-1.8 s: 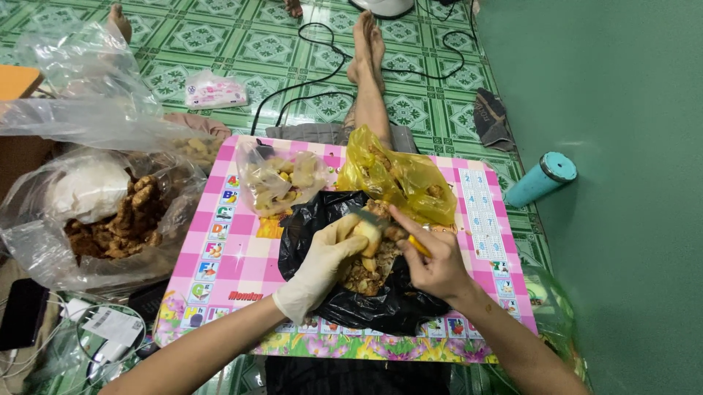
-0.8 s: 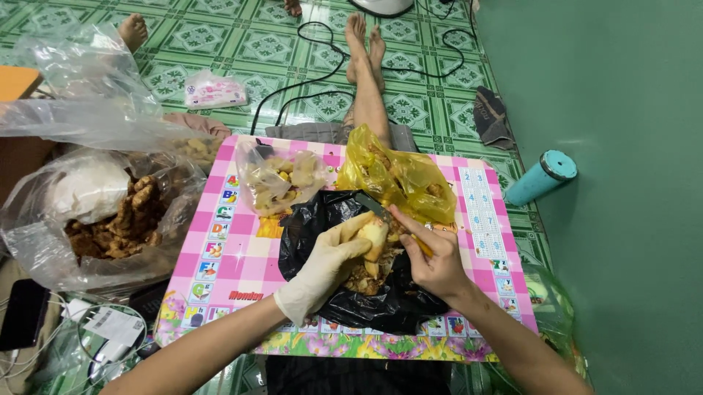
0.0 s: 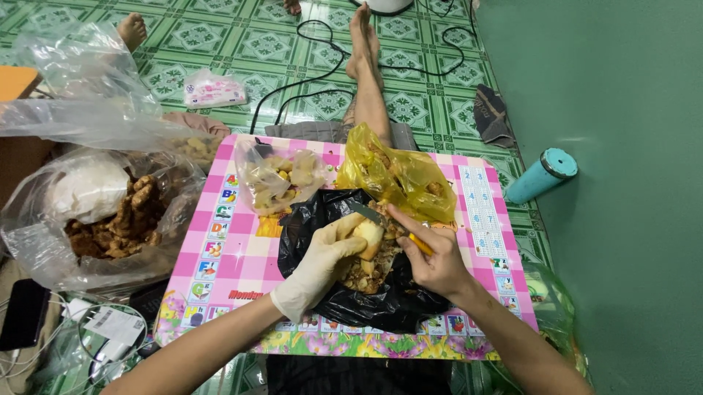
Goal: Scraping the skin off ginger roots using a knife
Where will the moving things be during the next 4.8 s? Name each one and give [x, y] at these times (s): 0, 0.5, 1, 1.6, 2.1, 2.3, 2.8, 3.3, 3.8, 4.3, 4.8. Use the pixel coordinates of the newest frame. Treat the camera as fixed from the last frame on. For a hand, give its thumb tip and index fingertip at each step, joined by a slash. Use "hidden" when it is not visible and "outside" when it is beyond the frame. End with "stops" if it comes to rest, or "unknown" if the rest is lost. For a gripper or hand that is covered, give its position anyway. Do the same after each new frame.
knife with yellow handle: [393, 226] [393, 229] [397, 221] [396, 222] [400, 220] [390, 225] [406, 210] [402, 227] [400, 228] [399, 236] [391, 233]
right hand: [402, 235]/[388, 209] [399, 240]/[385, 210] [403, 232]/[392, 202] [402, 233]/[389, 206] [406, 229]/[395, 203] [398, 236]/[392, 204] [415, 221]/[405, 193] [410, 238]/[420, 192] [410, 240]/[421, 196] [407, 245]/[414, 201] [402, 246]/[410, 200]

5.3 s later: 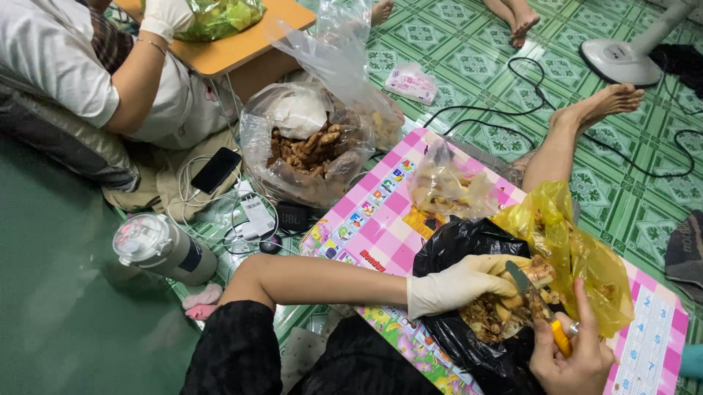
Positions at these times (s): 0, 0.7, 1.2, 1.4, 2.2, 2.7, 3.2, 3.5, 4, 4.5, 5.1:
knife with yellow handle: [539, 304] [545, 303] [548, 299] [552, 296] [567, 300] stops
left hand: [508, 294]/[535, 269] [505, 279]/[524, 271] [516, 282]/[521, 267] [517, 278]/[527, 272] [525, 281]/[534, 268] [525, 282]/[539, 269] [529, 281]/[535, 262] [527, 287]/[532, 265] [524, 288]/[530, 269] [522, 291]/[530, 269] [541, 294]/[541, 267]
right hand: [545, 322]/[587, 283] [549, 323]/[589, 284] [550, 312]/[583, 275] [558, 310]/[575, 274] [567, 315]/[578, 275] [566, 314]/[573, 278] [563, 314]/[578, 276] [570, 309]/[571, 278] [576, 315]/[572, 282] [570, 316]/[572, 281] [567, 315]/[566, 280]

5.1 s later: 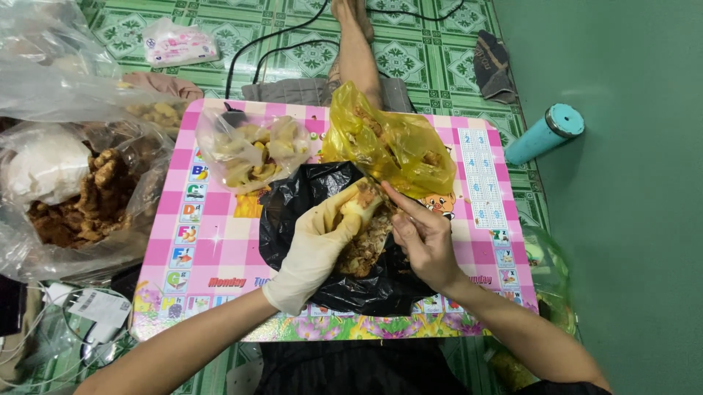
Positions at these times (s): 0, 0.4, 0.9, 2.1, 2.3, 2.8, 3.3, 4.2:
left hand: [367, 214]/[362, 185] [368, 222]/[368, 184] [340, 206]/[353, 182] [358, 230]/[370, 195] [357, 227]/[368, 194] [353, 227]/[366, 199] [356, 219]/[358, 193] [359, 222]/[369, 198]
right hand: [398, 216]/[384, 186] [404, 211]/[391, 177] [392, 219]/[389, 172] [403, 225]/[400, 187] [401, 221]/[397, 184] [400, 221]/[396, 185] [387, 220]/[379, 190] [399, 216]/[385, 183]

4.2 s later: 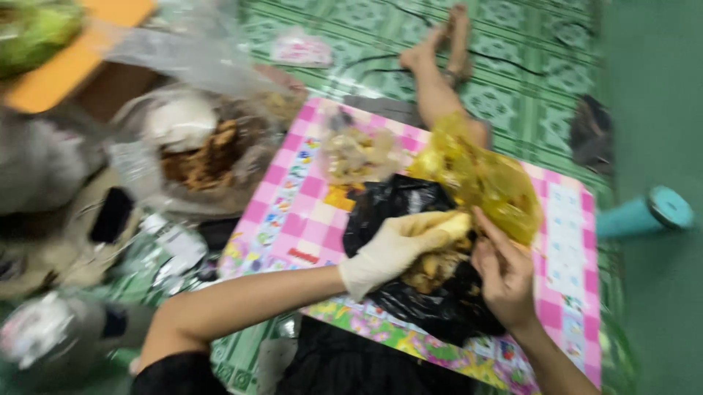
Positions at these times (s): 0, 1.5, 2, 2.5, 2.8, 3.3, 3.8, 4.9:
partly peeled ginger root: [451, 228] [434, 235] [447, 230] [440, 234] [437, 226] [439, 233] [436, 232] [442, 229]
left hand: [446, 240]/[456, 220] [436, 241]/[451, 229] [444, 240]/[449, 215] [442, 239]/[443, 216] [441, 233]/[444, 213] [441, 239]/[443, 216] [438, 238]/[443, 218] [442, 233]/[444, 211]
right hand: [482, 244]/[476, 210] [479, 248]/[485, 213] [479, 247]/[478, 213] [471, 246]/[469, 214] [468, 249]/[470, 213] [470, 251]/[470, 221] [467, 252]/[467, 219] [475, 246]/[477, 211]

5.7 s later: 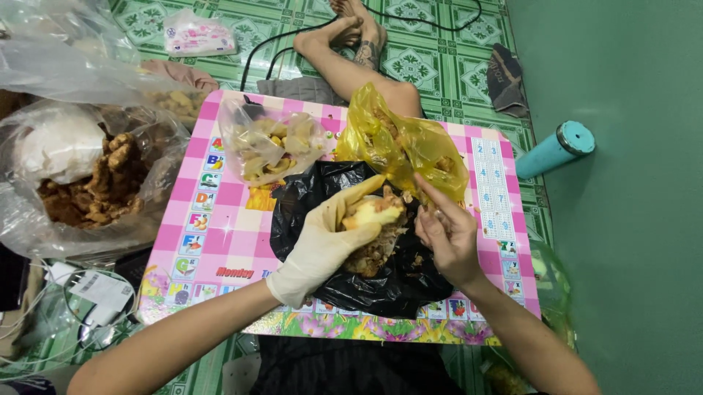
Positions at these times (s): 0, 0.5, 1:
partly peeled ginger root: [375, 214] [373, 211] [376, 197]
knife with yellow handle: [423, 199] [405, 203] [395, 212]
left hand: [388, 230]/[381, 184] [383, 227]/[375, 188] [369, 214]/[370, 176]
right hand: [425, 214]/[417, 180] [413, 220]/[401, 192] [401, 223]/[408, 182]

